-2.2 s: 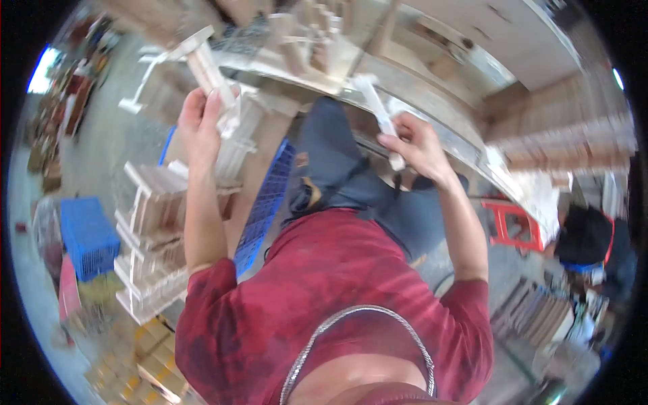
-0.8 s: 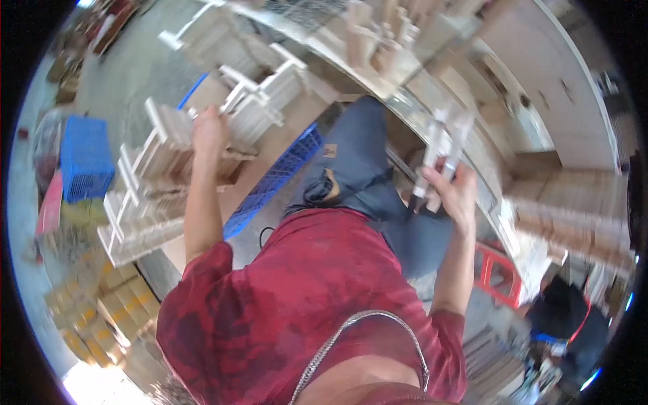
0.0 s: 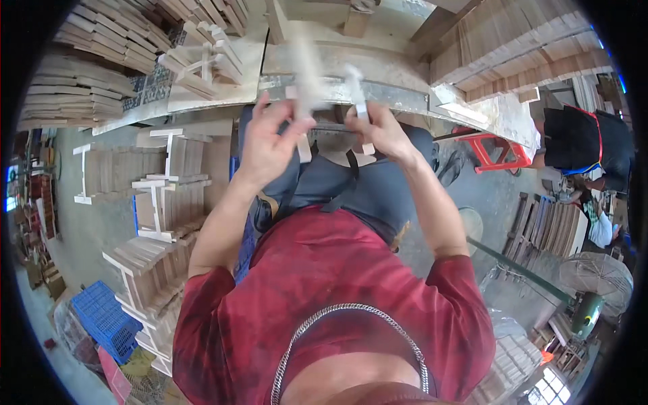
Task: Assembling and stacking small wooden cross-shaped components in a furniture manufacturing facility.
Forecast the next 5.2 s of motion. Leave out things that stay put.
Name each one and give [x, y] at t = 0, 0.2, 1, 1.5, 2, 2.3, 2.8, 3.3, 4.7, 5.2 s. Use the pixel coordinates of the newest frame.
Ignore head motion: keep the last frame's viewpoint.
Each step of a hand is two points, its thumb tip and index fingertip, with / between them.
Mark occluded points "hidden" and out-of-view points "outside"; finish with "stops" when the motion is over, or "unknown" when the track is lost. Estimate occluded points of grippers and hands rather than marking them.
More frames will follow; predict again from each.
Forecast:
H-shaped wooden piece: [304, 101] [341, 134] [342, 132] [333, 130] [325, 130] [341, 132] [322, 120] [325, 116] [192, 38] [210, 51]
H-shaped wooden piece: [360, 109] [338, 119] [335, 127] [329, 127] [324, 125] [331, 129] [322, 119] [324, 112] [192, 36] [212, 50]
left hand: [298, 115]/[300, 104] [328, 149]/[323, 134] [334, 140]/[328, 141] [327, 138]/[324, 141] [325, 134]/[328, 135] [334, 141]/[330, 128] [320, 123]/[321, 117] [323, 113]/[332, 113] [222, 85]/[200, 83] [225, 90]/[202, 88]
right hand: [348, 120]/[351, 120] [340, 144]/[333, 128] [334, 151]/[331, 130] [346, 146]/[337, 134] [341, 143]/[336, 136] [339, 132]/[338, 131] [347, 113]/[335, 126] [333, 135]/[339, 131] [217, 8]/[208, 7] [229, 27]/[230, 26]

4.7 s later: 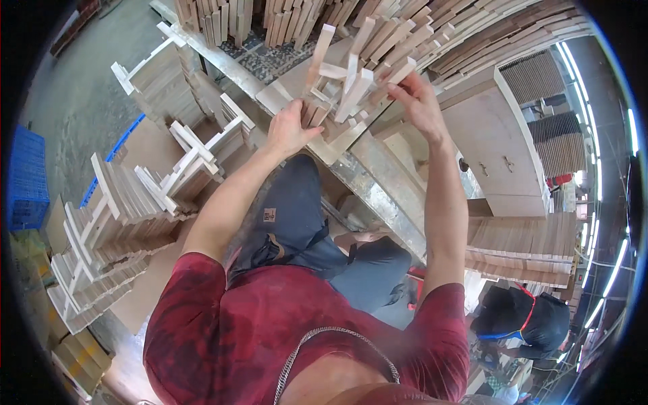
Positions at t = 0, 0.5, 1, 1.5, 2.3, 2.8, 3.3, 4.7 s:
H-shaped wooden piece: [350, 79] [341, 96] [336, 101] hidden hidden hidden hidden hidden
H-shaped wooden piece: [352, 78] [342, 97] [338, 102] hidden hidden hidden hidden hidden
left hand: [319, 128]/[302, 106] [316, 133]/[299, 109] [336, 142]/[298, 105] [331, 133]/[299, 104] [323, 128]/[298, 105] [319, 128]/[298, 108] [322, 127]/[299, 105] [270, 139]/[268, 128]
right hand: [389, 85]/[384, 74] [373, 100]/[369, 96] [376, 87]/[373, 90] [373, 91]/[369, 98] [343, 125]/[366, 101] [328, 132]/[358, 110] [331, 129]/[358, 106] [561, 262]/[569, 256]

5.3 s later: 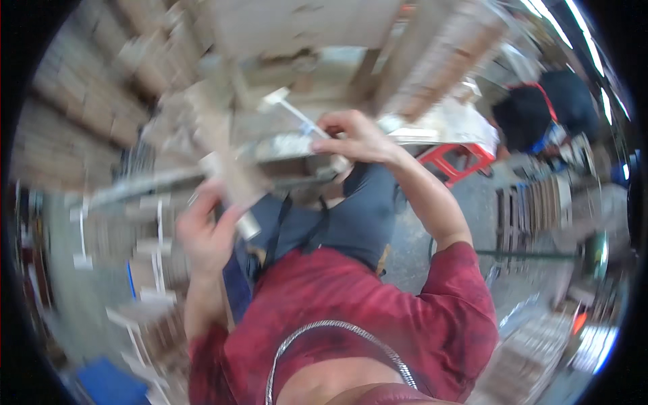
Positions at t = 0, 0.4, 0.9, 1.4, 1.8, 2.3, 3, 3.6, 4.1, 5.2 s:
H-shaped wooden piece: [225, 177] [294, 165] [292, 169] [285, 175] [291, 173] [256, 138] [171, 99] [181, 112] [182, 116] [184, 131]
H-shaped wooden piece: [307, 124] [285, 160] [289, 165] [290, 174] [292, 165] [254, 138] [173, 98] [182, 112] [184, 115] [185, 130]
left hand: [234, 205]/[230, 186] [282, 181]/[281, 179] [285, 176]/[282, 175] [286, 182]/[285, 173] [295, 176]/[293, 169] [252, 143]/[260, 142] [177, 163]/[146, 160] [197, 153]/[168, 153] [199, 153]/[171, 154] [208, 147]/[171, 157]
right hand: [317, 148]/[319, 139] [301, 178]/[303, 167] [299, 180]/[296, 173] [285, 173]/[286, 183] [296, 168]/[299, 167] [320, 141]/[312, 129] [197, 70]/[191, 68] [195, 86]/[193, 82] [200, 94]/[204, 93] [187, 92]/[199, 93]

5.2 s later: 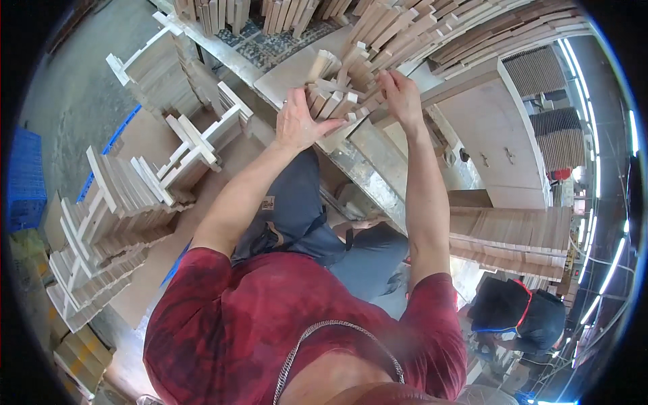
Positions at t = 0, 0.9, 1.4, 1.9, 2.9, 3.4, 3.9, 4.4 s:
nested bundle of wooden crosses: [339, 89] [330, 82] [263, 42] [269, 29] [262, 10] outside outside outside
left hand: [343, 125]/[307, 89] [325, 119]/[302, 87] [268, 89]/[241, 48] [266, 78]/[243, 45] [257, 58]/[231, 19] [285, 22]/outside outside outside
right hand: [383, 73]/[383, 82] [368, 97]/[384, 83] [387, 47]/[422, 43] [382, 46]/[421, 44] [389, 51]/[417, 43] stops

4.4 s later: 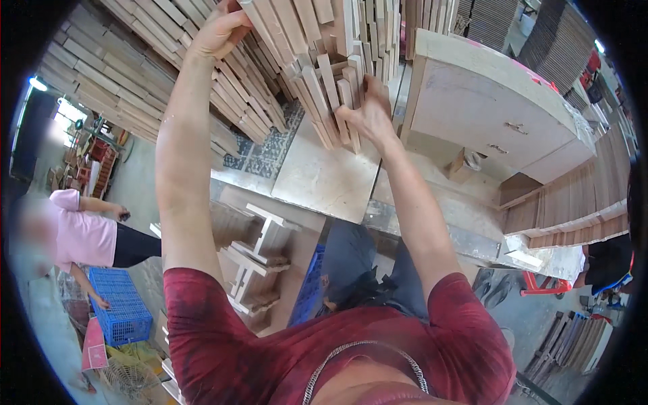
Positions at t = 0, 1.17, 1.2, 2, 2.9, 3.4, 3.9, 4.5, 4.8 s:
nested bundle of wooden crosses: [299, 22] [335, 15] [339, 12] [351, 9] [354, 8] [346, 6] [335, 13] [349, 10] [345, 7]
left hand: [246, 21]/outside [305, 22]/[315, 6] [308, 22]/[318, 7] [322, 20]/[332, 9] [324, 17]/[332, 6] [318, 18]/[328, 8] [296, 28]/[307, 10] [315, 31]/[327, 8] [317, 32]/[329, 10]
right hand: [348, 108]/[371, 77] [365, 108]/[382, 77] [366, 108]/[383, 77] [363, 105]/[380, 74] [368, 104]/[384, 74] [362, 103]/[377, 73] [352, 109]/[369, 80] [361, 106]/[376, 73] [362, 105]/[377, 73]

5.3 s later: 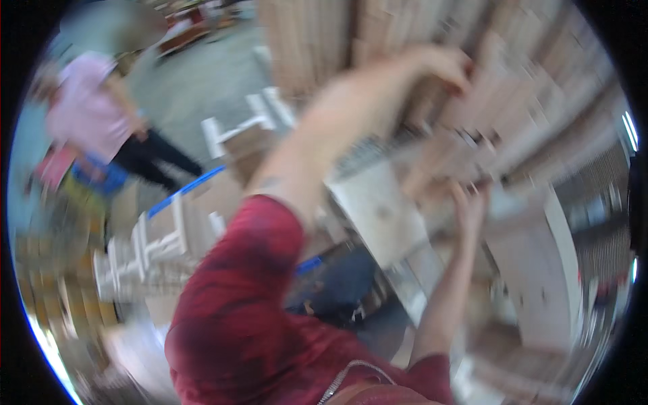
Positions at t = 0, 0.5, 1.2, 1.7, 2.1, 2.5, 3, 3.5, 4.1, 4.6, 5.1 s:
nested bundle of wooden crosses: [501, 91] [502, 112] [489, 114] [495, 114] [490, 104] [492, 112] [491, 119] [490, 108] [486, 111] stops
nested bundle of wooden crosses: [446, 162] [446, 162] [446, 162] [446, 162] [446, 162] [446, 162] [450, 169] [457, 167] [437, 179] [424, 191] [423, 192]
left hand: [465, 95]/[469, 87] [449, 114]/[457, 89] [446, 125]/[452, 87] [490, 139]/[472, 77] [480, 129]/[459, 71] [470, 172]/[443, 103] [430, 185]/[434, 140] [429, 198]/[435, 152] [410, 213]/[405, 157] [435, 181]/[411, 108] [446, 186]/[426, 111]
right hand: [453, 184]/[477, 169] [455, 183]/[480, 175] [454, 177]/[477, 170] [451, 181]/[477, 173] [450, 176]/[474, 171] [447, 179]/[476, 176] [453, 176]/[478, 170] [457, 183]/[484, 168] [439, 200]/[466, 180] [441, 196]/[467, 175] [441, 195]/[468, 174]

